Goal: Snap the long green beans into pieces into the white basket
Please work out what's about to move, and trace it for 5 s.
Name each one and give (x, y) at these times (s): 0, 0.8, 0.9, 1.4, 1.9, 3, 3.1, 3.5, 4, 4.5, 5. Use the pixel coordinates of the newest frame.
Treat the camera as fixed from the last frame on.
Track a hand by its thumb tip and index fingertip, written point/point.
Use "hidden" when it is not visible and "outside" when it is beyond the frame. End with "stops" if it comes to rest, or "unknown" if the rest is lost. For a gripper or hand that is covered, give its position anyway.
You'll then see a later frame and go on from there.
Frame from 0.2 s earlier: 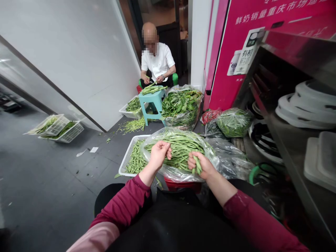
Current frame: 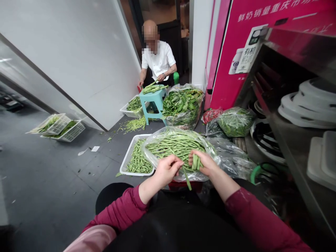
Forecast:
bunch of snapped green bean pieces: (196, 162) (196, 164) (197, 164) (191, 170) (191, 162) (198, 162) (200, 159) (193, 173) (195, 174) (194, 166) (190, 173)
long green bean: hidden hidden hidden (185, 158) (191, 139) (184, 147) (186, 152) (185, 162) (183, 159) (184, 159) (186, 167)
left hand: (181, 162)/(179, 166) (181, 146)/(183, 146) (181, 145)/(183, 145) (184, 163)/(186, 160) (185, 173)/(188, 174) (173, 139)/(168, 145) (174, 146)/(169, 150) (186, 150)/(183, 150) (184, 147)/(182, 150) (178, 154)/(174, 159) (183, 155)/(181, 161)
right hand: (191, 152)/(192, 155) (192, 154)/(193, 153) (191, 153)/(193, 154) (182, 155)/(182, 161) (186, 150)/(188, 152) (195, 148)/(196, 152) (198, 145)/(200, 150) (184, 162)/(182, 164) (184, 164)/(185, 167) (188, 153)/(191, 157) (183, 159)/(184, 163)

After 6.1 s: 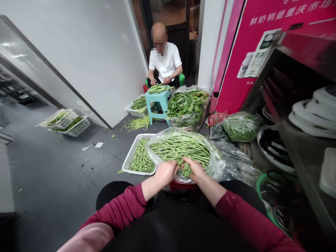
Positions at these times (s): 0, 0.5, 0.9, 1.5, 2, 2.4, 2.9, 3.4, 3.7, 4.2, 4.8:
bunch of snapped green bean pieces: (186, 169) (191, 165) (199, 178) (198, 168) (197, 177) (194, 182) (197, 173) hidden hidden hidden hidden
long green bean: (181, 164) (194, 140) (185, 153) (186, 158) (188, 164) (187, 174) hidden hidden hidden hidden hidden
left hand: (178, 167)/(175, 168) (177, 176)/(176, 175) (186, 139)/(189, 145) (188, 158)/(186, 162) (182, 150)/(181, 152) (185, 165)/(184, 169) (175, 168)/(179, 159) (162, 178)/(167, 174) (163, 176)/(169, 172) (168, 144)/(171, 143) (180, 173)/(178, 179)
right hand: (183, 157)/(184, 159) (184, 160)/(187, 157) (189, 171)/(188, 169) (192, 158)/(193, 161) (188, 164)/(189, 166) (186, 167)/(185, 170) (190, 164)/(189, 161) unknown

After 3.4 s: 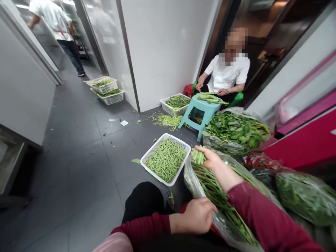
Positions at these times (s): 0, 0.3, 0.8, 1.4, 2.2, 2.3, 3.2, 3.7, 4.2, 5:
bunch of snapped green bean pieces: hidden hidden hidden hidden hidden hidden outside outside outside (262, 242)
long green bean: hidden hidden hidden (252, 227) (269, 229) (266, 226) (279, 237) hidden hidden hidden
left hand: (210, 215)/(217, 213) (210, 211)/(217, 210) (218, 169)/(219, 169) (249, 232)/(240, 236) (280, 212)/(261, 206) (276, 209)/(259, 202) (285, 225)/(277, 226) outside (233, 182)/(227, 174) outside

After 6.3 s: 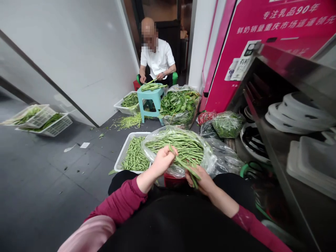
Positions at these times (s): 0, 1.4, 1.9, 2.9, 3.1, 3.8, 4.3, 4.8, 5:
bunch of snapped green bean pieces: (194, 177) (190, 171) (196, 170) (203, 162) (208, 160) (201, 164) (197, 174) (207, 161) (194, 173)
long green bean: (182, 163) (185, 170) hidden hidden hidden hidden hidden hidden hidden
long green bean: hidden hidden hidden (209, 152) (212, 151) (196, 157) (192, 171) (187, 162) (186, 163)
left hand: (177, 155)/(178, 156) (185, 170)/(180, 176) (169, 143)/(169, 144) (180, 173)/(181, 178) (184, 173)/(184, 177) (182, 159)/(184, 156) (185, 143)/(184, 146) (183, 152)/(178, 156) (190, 157)/(184, 160)
right hand: (188, 167)/(188, 173) (184, 177)/(187, 176) (191, 163)/(192, 162) (196, 156)/(197, 158) (201, 154)/(202, 157) (195, 157)/(195, 162) (190, 166)/(189, 170) (201, 149)/(202, 155) (190, 159)/(188, 163)

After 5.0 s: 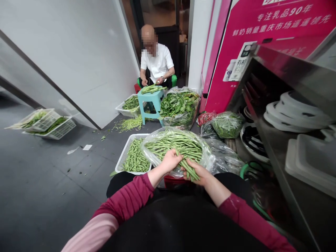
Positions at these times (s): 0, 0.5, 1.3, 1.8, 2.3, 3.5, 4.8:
bunch of snapped green bean pieces: (191, 172) (193, 170) (196, 166) (193, 171) (196, 163) (194, 169) (194, 170)
long green bean: hidden hidden hidden (187, 156) (197, 151) (189, 163) (189, 163)
left hand: (186, 156)/(181, 159) (195, 175)/(193, 176) (169, 145)/(170, 146) (186, 154)/(188, 154) (190, 171)/(191, 176) (192, 154)/(187, 159) (189, 156)/(185, 159)
right hand: (187, 158)/(186, 163) (186, 162)/(189, 164) (190, 159)/(190, 157) (188, 165)/(185, 163) (192, 155)/(193, 155) (189, 156)/(187, 160) (188, 163)/(186, 161)

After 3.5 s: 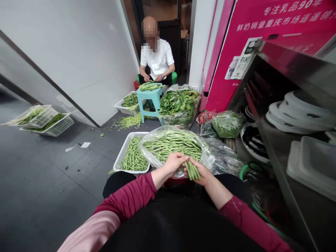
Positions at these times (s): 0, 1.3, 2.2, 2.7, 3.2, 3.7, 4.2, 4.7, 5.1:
bunch of snapped green bean pieces: (192, 171) (193, 171) (162, 150) hidden hidden hidden hidden hidden hidden
long green bean: hidden hidden hidden hidden hidden hidden hidden (164, 147) (177, 149)
right hand: (188, 157)/(186, 161) (187, 164)/(184, 162) (156, 146)/(158, 142) (129, 133)/(133, 133) unknown

